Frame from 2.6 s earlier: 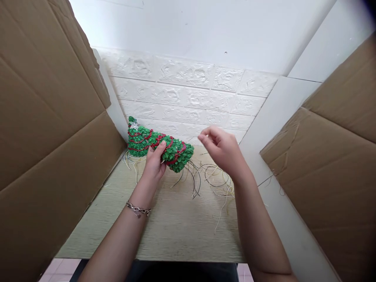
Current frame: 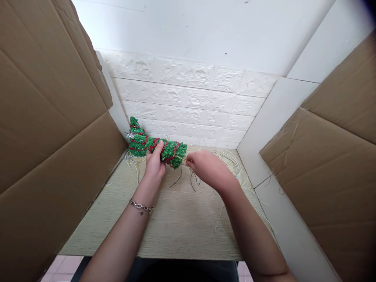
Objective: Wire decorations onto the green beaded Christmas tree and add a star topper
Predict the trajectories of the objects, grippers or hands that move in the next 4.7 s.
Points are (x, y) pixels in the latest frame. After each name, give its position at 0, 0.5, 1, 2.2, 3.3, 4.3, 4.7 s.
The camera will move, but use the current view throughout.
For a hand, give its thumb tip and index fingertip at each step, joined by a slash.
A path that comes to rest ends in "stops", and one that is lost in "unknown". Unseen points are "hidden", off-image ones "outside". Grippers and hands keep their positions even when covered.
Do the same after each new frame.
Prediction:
green Christmas tree with red garland and silver star: (163, 150) (163, 149) (165, 150) (165, 149) (165, 150) (179, 158) (175, 161)
left hand: (163, 141)/(157, 141) (165, 141)/(160, 142) (165, 141)/(159, 141) (166, 141)/(160, 142) (168, 142)/(162, 141) (159, 143)/(175, 141) (167, 145)/(174, 147)
right hand: (188, 163)/(191, 169) (184, 152)/(185, 156) (191, 164)/(191, 162) (179, 160)/(192, 167) (178, 157)/(183, 156) (208, 164)/(209, 165) (195, 170)/(199, 167)

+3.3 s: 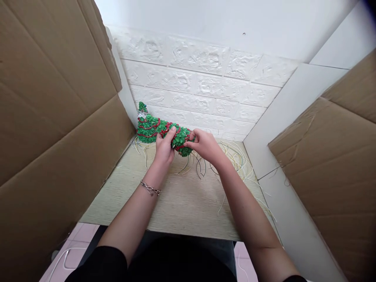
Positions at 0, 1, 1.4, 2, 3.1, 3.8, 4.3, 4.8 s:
green Christmas tree with red garland and silver star: (173, 136) (187, 144) (182, 146) (173, 159) (160, 162) (169, 155) (216, 127) (240, 134)
thin pale wire: (187, 141) hidden hidden (201, 159) (181, 172) hidden hidden hidden
left hand: (176, 127)/(169, 127) (169, 127)/(183, 127) (176, 130)/(182, 133) (160, 139)/(178, 136) (141, 136)/(169, 138) (157, 133)/(175, 133) (222, 113)/(215, 115) (253, 129)/(245, 121)
right hand: (185, 143)/(190, 143) (215, 151)/(216, 152) (202, 156)/(207, 153) (204, 154)/(208, 157) (184, 172)/(188, 180) (188, 161)/(181, 152) (232, 137)/(214, 139) unknown

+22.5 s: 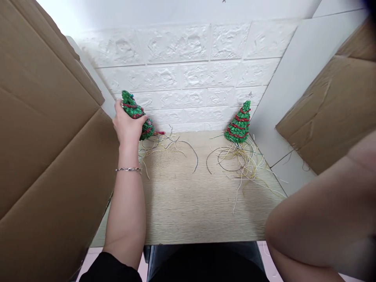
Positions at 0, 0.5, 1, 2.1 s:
green Christmas tree with red garland, no star: (137, 118) (172, 141) (184, 151) (194, 151)
left hand: (148, 117)/(126, 104) (181, 144)/(178, 130) (193, 155)/(192, 142) (201, 156)/(200, 138)

